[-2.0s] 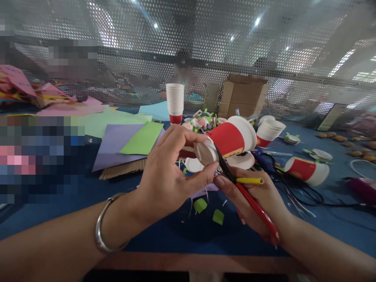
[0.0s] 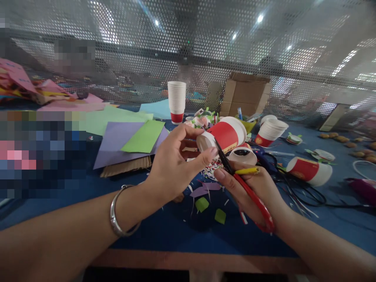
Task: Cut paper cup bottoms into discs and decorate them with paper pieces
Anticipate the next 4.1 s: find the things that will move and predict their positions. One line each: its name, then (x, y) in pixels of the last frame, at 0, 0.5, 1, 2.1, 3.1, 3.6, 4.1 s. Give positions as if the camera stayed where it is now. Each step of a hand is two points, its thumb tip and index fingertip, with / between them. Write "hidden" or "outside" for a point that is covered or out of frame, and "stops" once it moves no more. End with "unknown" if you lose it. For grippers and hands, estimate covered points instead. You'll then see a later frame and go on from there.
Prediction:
red and yellow scissors: (236, 175) (242, 169) (242, 166) (245, 159) (306, 143) (284, 147) (285, 144)
red and white paper cup: (226, 136) (216, 169) (216, 169) (216, 168) (262, 154) (258, 151) (260, 148)
red and white paper cup: (243, 156) (243, 156) (243, 156) (243, 156) (243, 156) (243, 156) (251, 144)
white cup bottom disc: (206, 145) (206, 145) (209, 139) (177, 164) (193, 160) (198, 160) hidden
left hand: (218, 153)/(205, 138) (209, 143)/(205, 131) (210, 145)/(207, 125) (188, 161)/(190, 165) (198, 153)/(196, 151) (208, 151)/(209, 140) (251, 142)/(249, 139)
right hand: (211, 172)/(213, 176) (218, 165)/(233, 184) (219, 166)/(240, 177) (224, 159)/(236, 165) (273, 146)/(301, 168) (265, 148)/(270, 155) (264, 141)/(279, 151)

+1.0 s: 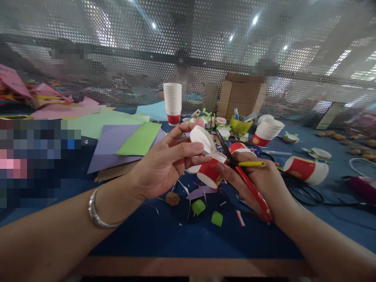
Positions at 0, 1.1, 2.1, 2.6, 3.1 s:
red and yellow scissors: (237, 168) (241, 161) (300, 144) (280, 147) (280, 144)
red and white paper cup: (210, 172) (212, 169) (257, 155) (253, 152) (255, 149)
red and white paper cup: (240, 150) (240, 150) (240, 150) (240, 150) (246, 145)
white cup bottom disc: (203, 141) (172, 167) (188, 163) (194, 162) hidden
left hand: (203, 147)/(201, 127) (183, 163)/(186, 167) (193, 155)/(192, 154) (203, 152)/(205, 142) (247, 143)/(245, 140)
right hand: (214, 168)/(235, 179) (220, 161)/(232, 166) (268, 147)/(296, 169) (261, 149)/(265, 155) (259, 142)/(274, 151)

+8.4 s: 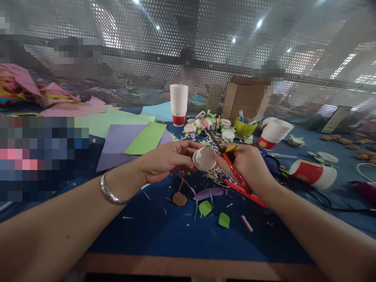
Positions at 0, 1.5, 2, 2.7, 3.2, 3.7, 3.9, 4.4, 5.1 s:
red and yellow scissors: (227, 157) (238, 153) (238, 152) (228, 172) (228, 172) (232, 175) (233, 175) (231, 175) (236, 182)
white cup bottom disc: (206, 157) (208, 156) (209, 153) (189, 140) (189, 142) (192, 144) (193, 143) (194, 145) (196, 135)
white cup bottom disc: (200, 161) (207, 159) (207, 155) (191, 143) (191, 145) (194, 147) (194, 146) (195, 148) (197, 138)
left hand: (198, 168)/(206, 150) (213, 165)/(210, 145) (209, 158)/(209, 147) (194, 144)/(190, 137) (193, 145)/(194, 140) (194, 144)/(198, 142) (193, 144)/(198, 141) (196, 148)/(200, 146) (193, 143)/(202, 149)
right hand: (213, 157)/(223, 162) (216, 153)/(238, 176) (215, 154)/(237, 175) (204, 182)/(217, 186) (204, 184)/(225, 194) (206, 179)/(228, 194) (207, 177)/(231, 197) (205, 178)/(232, 199) (209, 186)/(235, 200)

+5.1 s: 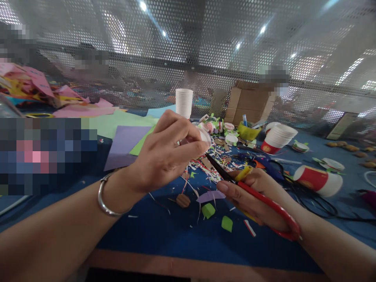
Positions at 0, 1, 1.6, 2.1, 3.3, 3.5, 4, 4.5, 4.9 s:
red and yellow scissors: (240, 185) (247, 181) (233, 183) stops
white cup bottom disc: (202, 139) (198, 151) (199, 154) (200, 156) (198, 157) (198, 155) (196, 154) (197, 158) (202, 166)
white cup bottom disc: (202, 141) (199, 154) (200, 156) (202, 159) (198, 158) (198, 157) (196, 155) (197, 160) (203, 167)
small dark metal snips: hidden hidden (289, 230) (289, 230) (287, 233) (286, 230) (247, 178) (229, 166) (225, 169)
left hand: (199, 146)/(208, 152) (199, 156)/(200, 151) (203, 158)/(202, 155) (203, 160)/(203, 158) (207, 157)/(207, 154) (204, 156)/(207, 153) (202, 154)/(206, 153) (201, 163)/(198, 161) (208, 168)/(201, 169)
right hand: (213, 188)/(238, 203) (242, 180)/(240, 174) (273, 180)/(265, 181) (264, 183)/(263, 184) (287, 232)/(292, 243) (285, 238)/(286, 240) (241, 176)/(247, 182) (221, 171)/(227, 168) (220, 176)/(226, 180)

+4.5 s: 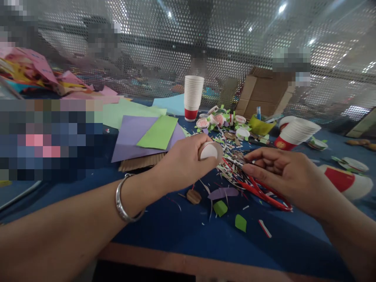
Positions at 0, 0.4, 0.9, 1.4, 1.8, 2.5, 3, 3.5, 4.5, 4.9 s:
white cup bottom disc: (210, 153) (217, 161) (219, 168) (217, 165) (216, 168) (216, 154) (219, 158) (221, 163) (228, 179) (237, 195)
white cup bottom disc: (211, 154) (218, 163) (220, 169) (218, 166) (216, 169) (216, 156) (220, 160) (221, 164) (228, 180) (237, 197)
small dark metal snips: (245, 163) (241, 166) (241, 173) (241, 173) (245, 179) (253, 168) (250, 170) (250, 176) (258, 172) (264, 171)
left hand: (216, 159)/(212, 155) (224, 164)/(216, 165) (228, 171)/(222, 167) (221, 172)/(218, 173) (228, 174)/(226, 177) (235, 156)/(229, 155) (230, 167)/(222, 159) (235, 174)/(225, 164) (245, 188)/(232, 183) (261, 211)/(249, 195)
right hand: (239, 168)/(242, 165) (237, 174)/(241, 178) (239, 180)/(244, 186) (240, 179)/(244, 187) (245, 185)/(245, 190) (255, 175)/(252, 175) (249, 177)/(248, 180) (251, 182)/(249, 187) (239, 181)/(244, 183) (251, 191)/(257, 192)

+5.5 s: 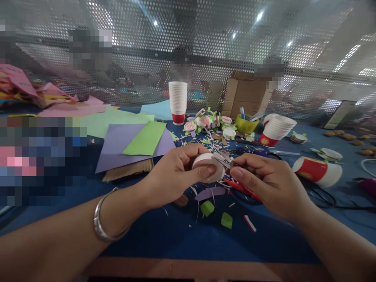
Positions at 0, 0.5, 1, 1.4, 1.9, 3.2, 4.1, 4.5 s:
white cup bottom disc: (209, 168) (210, 174) (213, 179) (212, 178) (208, 169) hidden (202, 152) (201, 153)
white cup bottom disc: (209, 169) (210, 177) (213, 182) (212, 180) (208, 170) hidden (203, 154) (203, 154)
small dark metal snips: (229, 164) (229, 175) (231, 179) (234, 163) (233, 166) (228, 167) (224, 165) (223, 166)
left hand: (221, 167)/(215, 167) (222, 180)/(216, 180) (226, 186)/(220, 185) (226, 181)/(217, 180) (220, 178)/(214, 167) unknown
right hand: (227, 171)/(231, 179) (228, 181)/(233, 187) (233, 188)/(240, 194) (235, 168)/(240, 180) (237, 157)/(235, 172) (220, 174)/(221, 175) (220, 170)/(233, 184) (220, 172)/(233, 188)

